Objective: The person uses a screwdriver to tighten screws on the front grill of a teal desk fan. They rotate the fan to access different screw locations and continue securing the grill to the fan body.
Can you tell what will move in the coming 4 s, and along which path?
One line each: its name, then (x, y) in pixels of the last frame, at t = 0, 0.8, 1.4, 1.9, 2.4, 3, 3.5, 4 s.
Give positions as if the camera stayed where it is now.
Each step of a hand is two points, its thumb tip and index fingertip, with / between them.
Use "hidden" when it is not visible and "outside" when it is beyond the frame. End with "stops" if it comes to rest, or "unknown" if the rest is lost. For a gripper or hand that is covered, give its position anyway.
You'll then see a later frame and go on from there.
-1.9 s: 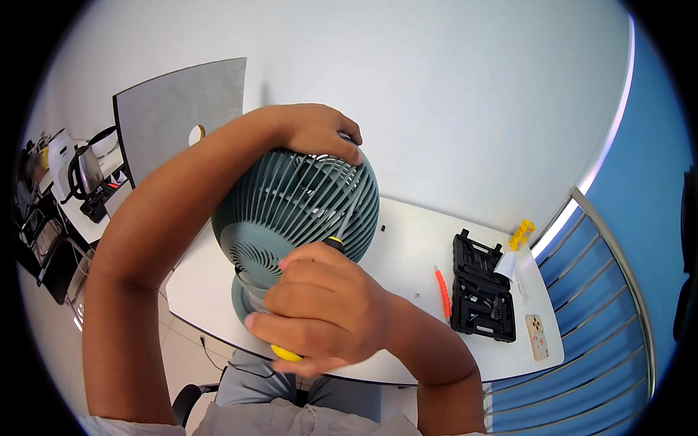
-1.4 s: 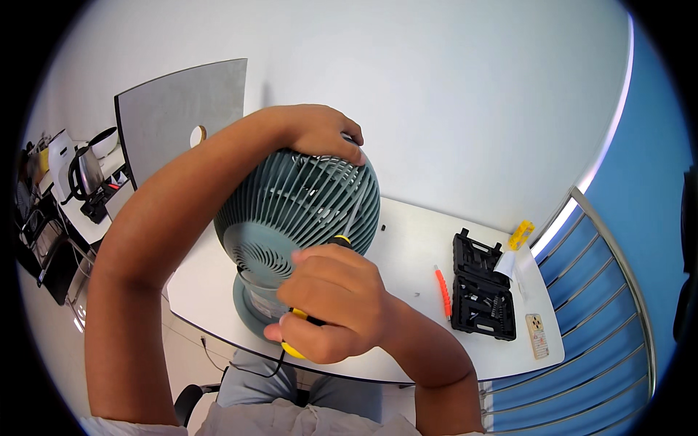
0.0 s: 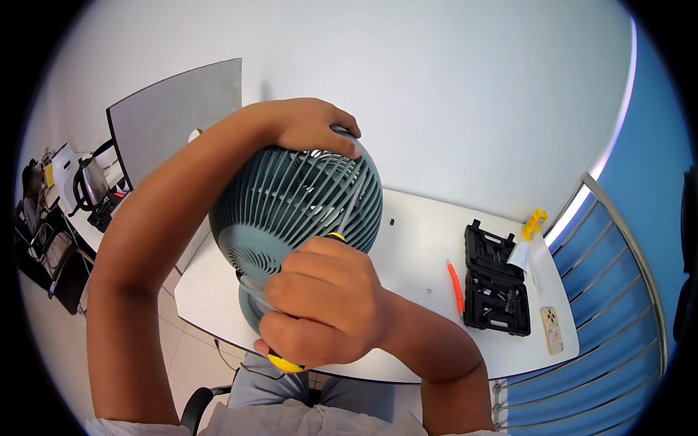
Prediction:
black and yellow screwdriver: (334, 240) (335, 242) (336, 239) (337, 244) (334, 249) (333, 246) (336, 245) (354, 236)
right hand: (254, 338)/(277, 321) (267, 354)/(272, 336) (251, 335)/(261, 338) (264, 330)/(269, 335) (274, 357)/(269, 341) (263, 351)/(260, 336) (261, 348)/(280, 333) (274, 348)/(283, 323)

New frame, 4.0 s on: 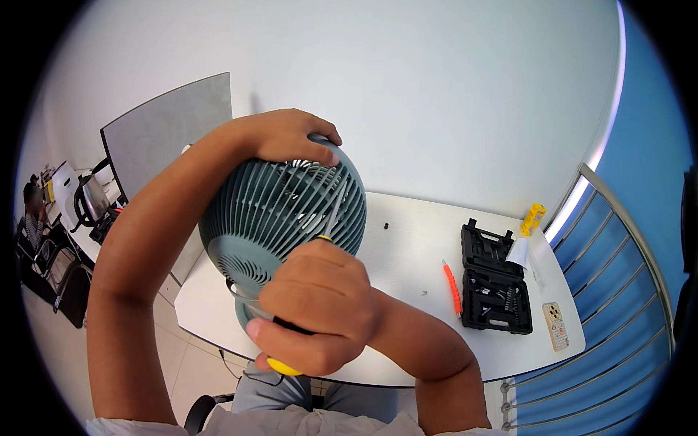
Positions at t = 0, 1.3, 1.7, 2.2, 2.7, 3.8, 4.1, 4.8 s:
teal desk fan: (284, 227) (283, 226) (284, 227) (282, 235) (271, 260) (285, 249) stops
black and yellow screwdriver: (322, 241) (308, 248) (312, 246) (323, 285) (424, 256) (400, 244) (390, 224) (382, 223)
left hand: (331, 162)/(329, 143) (330, 162)/(330, 144) (331, 162)/(329, 143) (331, 163)/(335, 145) (303, 160)/(309, 115) (226, 163)/(252, 129) (221, 158)/(246, 124) (249, 176)/(259, 128)
right hand: (250, 349)/(253, 325) (234, 341)/(243, 331) (227, 329)/(253, 323) (243, 373)/(273, 377) (398, 253)/(408, 237) (369, 212)/(368, 197) (360, 209)/(365, 193) (354, 226)/(367, 182)

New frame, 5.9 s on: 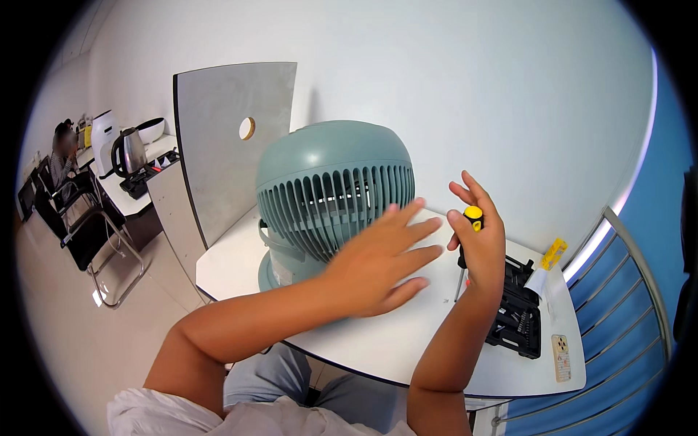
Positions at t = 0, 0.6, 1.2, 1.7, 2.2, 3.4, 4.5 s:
black and yellow screwdriver: (465, 253) (419, 222) (426, 243) (420, 246) (414, 247) (494, 261) (548, 282)
left hand: (420, 285)/(436, 248) (276, 127)/(298, 125) (285, 130)/(300, 126) (304, 137)/(304, 129) (310, 124)/(313, 123) (282, 120)/(287, 116) (435, 296)/(438, 296)
right hand: (446, 214)/(464, 174) (385, 221)/(411, 176) (402, 215)/(416, 174) (410, 204)/(417, 174) (413, 192)/(415, 181) (516, 200)/(513, 186) (613, 275)/(605, 250)

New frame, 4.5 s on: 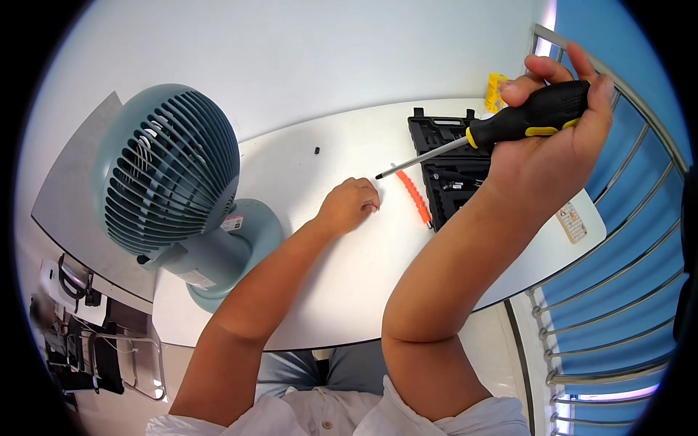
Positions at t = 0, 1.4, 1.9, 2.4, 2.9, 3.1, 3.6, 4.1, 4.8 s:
black and yellow screwdriver: (485, 133) (324, 333) (302, 364) (272, 375) (282, 366) (279, 363) (292, 353) (299, 350) (281, 352)
small silver screw: hidden (153, 358) (166, 355) (172, 345) (172, 340) (174, 345) (177, 341) (176, 347) (173, 350)
left hand: (369, 208)/(372, 207) (202, 325)/(213, 339) (211, 322)/(224, 333) (215, 315)/(231, 326) (215, 313)/(228, 325) (215, 313)/(229, 324) (218, 311)/(230, 322) (217, 314)/(232, 326) (210, 322)/(227, 327)
right hand: (602, 86)/(562, 49) (549, 402)/(448, 396) outside outside outside outside outside outside/(394, 422) outside/(351, 316)

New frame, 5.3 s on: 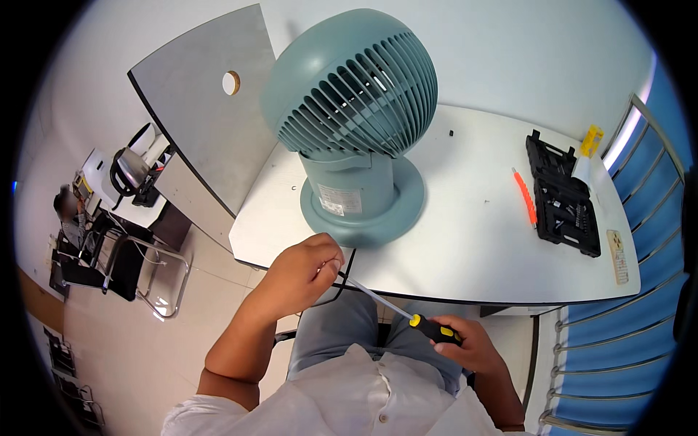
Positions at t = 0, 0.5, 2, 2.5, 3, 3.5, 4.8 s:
black and yellow screwdriver: (417, 320) (427, 291) (421, 293) (416, 243) (417, 227) (412, 223) (407, 215)
small silver screw: (338, 272) (350, 206) (346, 204) (341, 129) (349, 120) (344, 116) hidden
left hand: (332, 264)/(336, 267) (317, 194)/(329, 193) (283, 189)/(310, 176) (338, 29)/(334, 12) (334, 34)/(335, 18) (337, 33)/(339, 20) unknown
right hand: (438, 348)/(432, 320) (435, 320)/(432, 298) (431, 323)/(425, 299) (429, 279)/(419, 258) (427, 260)/(420, 240) (421, 256)/(416, 235) (415, 253)/(413, 231)

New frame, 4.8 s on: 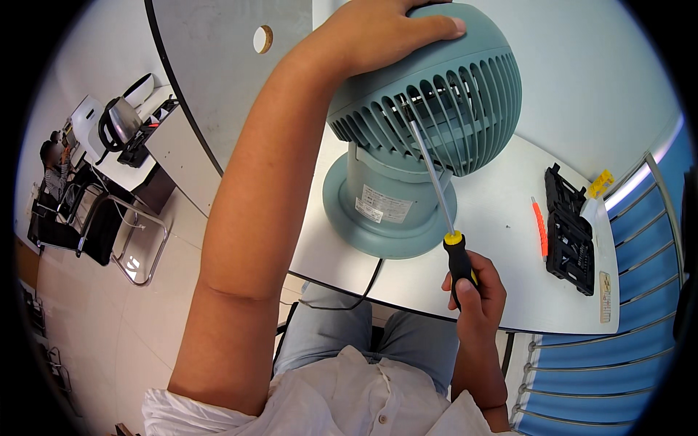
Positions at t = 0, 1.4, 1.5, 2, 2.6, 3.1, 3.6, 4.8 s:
black and yellow screwdriver: (454, 238) (453, 223) (451, 222) (448, 215) (448, 217) (453, 217) (453, 212) (449, 217)
right hand: (458, 279)/(455, 253) (445, 260)/(472, 244) (442, 260)/(473, 244) (443, 245)/(468, 231) (447, 246)/(464, 229) (460, 246)/(466, 228) (443, 248)/(466, 230) (442, 253)/(467, 238)

